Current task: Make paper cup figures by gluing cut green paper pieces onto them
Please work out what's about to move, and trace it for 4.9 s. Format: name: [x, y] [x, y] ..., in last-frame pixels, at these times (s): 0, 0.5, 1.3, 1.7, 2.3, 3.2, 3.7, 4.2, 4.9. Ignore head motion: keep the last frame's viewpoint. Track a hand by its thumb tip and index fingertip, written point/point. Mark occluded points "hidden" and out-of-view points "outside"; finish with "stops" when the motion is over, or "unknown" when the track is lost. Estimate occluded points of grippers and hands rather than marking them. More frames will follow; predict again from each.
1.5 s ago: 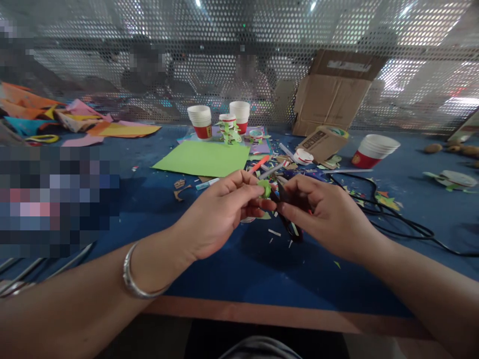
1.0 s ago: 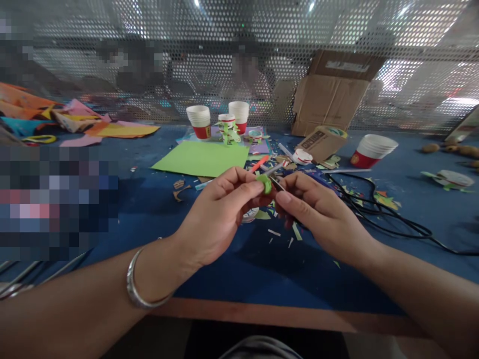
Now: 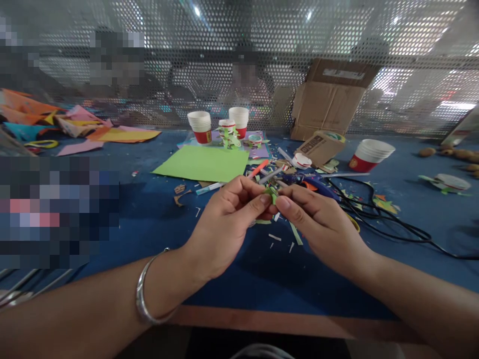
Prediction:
paper cup turtle figure: hidden hidden hidden [251, 213] [246, 211] [247, 191] [266, 213] [265, 201] [241, 176]
small green paper cutouts: [272, 195] [274, 198] [267, 249] [264, 245] stops
scissors with dark red handles: hidden hidden [293, 188] [295, 209] [298, 218] [286, 234] [292, 236] [300, 239] [300, 239]
left hand: [275, 195]/[265, 200] [281, 195]/[272, 201] [262, 245]/[263, 249] [256, 225]/[250, 232] [259, 257]/[263, 261] [243, 204]/[257, 175] [249, 219]/[287, 199] [278, 197]/[270, 192] [247, 172]/[247, 172]
right hand: [276, 198]/[281, 217] [277, 197]/[281, 220] [281, 191]/[294, 207] [278, 209]/[289, 216] [282, 221]/[291, 221] [287, 235]/[300, 240] [280, 208]/[287, 220] [284, 198]/[281, 209] [315, 185]/[321, 186]

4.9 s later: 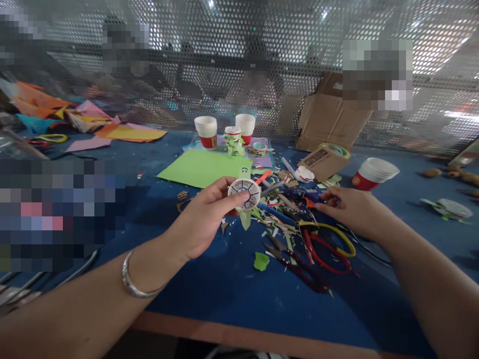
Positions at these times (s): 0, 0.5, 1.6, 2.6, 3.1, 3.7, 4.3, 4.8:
paper cup turtle figure: [244, 194] [240, 192] [247, 205] [243, 205] stops
blue hot glue gun: [314, 196] [316, 192] [335, 174] [325, 190] [320, 197] [319, 197] [319, 198] [317, 201]
left hand: [250, 192]/[250, 189] [241, 193]/[242, 190] [244, 204]/[240, 204] [243, 195]/[240, 200] [240, 205]/[239, 203] [240, 205]/[239, 204] [240, 203]/[240, 204] [243, 195]/[240, 202]
right hand: [316, 202]/[322, 203] [320, 193]/[320, 200] [337, 192]/[320, 195] unknown

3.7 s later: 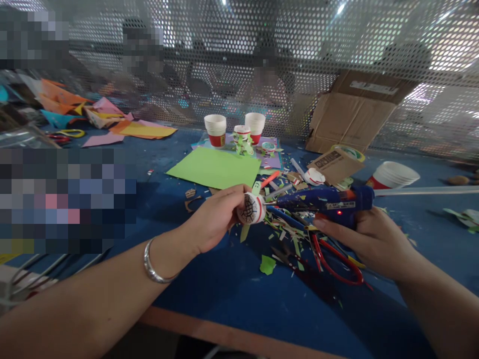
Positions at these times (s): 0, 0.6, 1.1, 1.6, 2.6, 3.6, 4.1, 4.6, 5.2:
paper cup turtle figure: [252, 208] [252, 209] [251, 207] [248, 199] [250, 202] [244, 195] [249, 202] [252, 204] [254, 206]
blue hot glue gun: [334, 202] [334, 203] [332, 206] [338, 209] [337, 211] [336, 194] [328, 198] [331, 216] [331, 216]
left hand: [249, 206]/[247, 204] [249, 203]/[249, 204] [252, 196]/[249, 203] [247, 192]/[247, 202] [252, 196]/[251, 205] [243, 187]/[243, 198] [250, 191]/[250, 206] [251, 193]/[253, 209] [253, 195]/[258, 208]
right hand: [313, 222]/[313, 231] [311, 220]/[314, 231] [313, 219]/[307, 222] [311, 223]/[306, 227] [316, 224]/[330, 245] [315, 208]/[332, 224] [317, 204]/[344, 226] [291, 241]/[292, 241] [274, 260]/[269, 268]

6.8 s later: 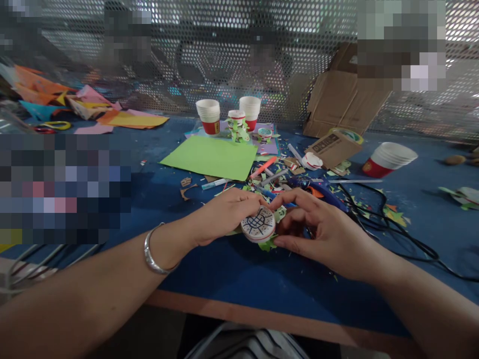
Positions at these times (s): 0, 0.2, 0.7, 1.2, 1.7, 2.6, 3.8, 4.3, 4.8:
paper cup turtle figure: [259, 223] [259, 225] [261, 230] [261, 225] [245, 186] hidden [266, 207] [267, 210] [268, 211]
left hand: [260, 212]/[257, 220] [263, 212]/[257, 221] [267, 213]/[262, 228] [265, 211]/[263, 223] [244, 180]/[245, 183] unknown
right hand: [278, 240]/[271, 215] [278, 241]/[268, 216] [282, 244]/[267, 218] [279, 240]/[267, 207] [274, 241]/[270, 244] [276, 240]/[273, 244] [275, 232]/[269, 187] [276, 230]/[270, 188] [274, 232]/[269, 194]

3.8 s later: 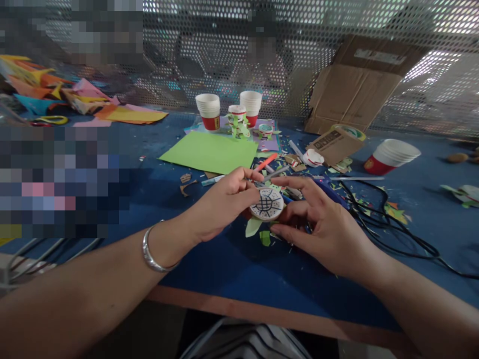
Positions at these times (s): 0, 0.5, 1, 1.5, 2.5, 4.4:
paper cup turtle figure: [266, 203] [268, 206] [269, 208] [256, 193] [262, 209] [246, 179]
blue hot glue gun: [328, 189] [328, 189] [328, 189] hidden hidden [339, 164]
left hand: [264, 196]/[264, 181] [265, 200]/[263, 181] [266, 200]/[264, 183] [252, 189]/[256, 178] [269, 199]/[267, 176] [252, 173]/[251, 169]
right hand: [275, 228]/[269, 183] [277, 227]/[271, 184] [274, 228]/[269, 190] [284, 212]/[282, 184] [290, 195]/[289, 187] [338, 173]/[348, 179]

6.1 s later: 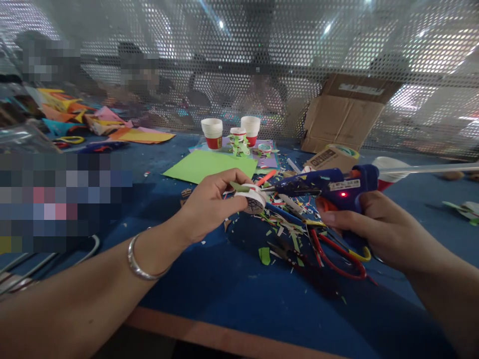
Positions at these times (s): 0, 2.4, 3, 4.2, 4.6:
paper cup turtle figure: [251, 197] [247, 194] [246, 192] [245, 190] [251, 197]
blue hot glue gun: [335, 186] [341, 188] [341, 191] [330, 185] [313, 197]
left hand: [256, 203]/[254, 194] [241, 192]/[244, 189] [242, 191]/[244, 191] [240, 188]/[242, 183] [243, 193]/[247, 188]
right hand: [315, 213]/[326, 224] [315, 216]/[315, 220] [317, 217]/[305, 210] [313, 208]/[320, 216] [308, 207]/[337, 221]

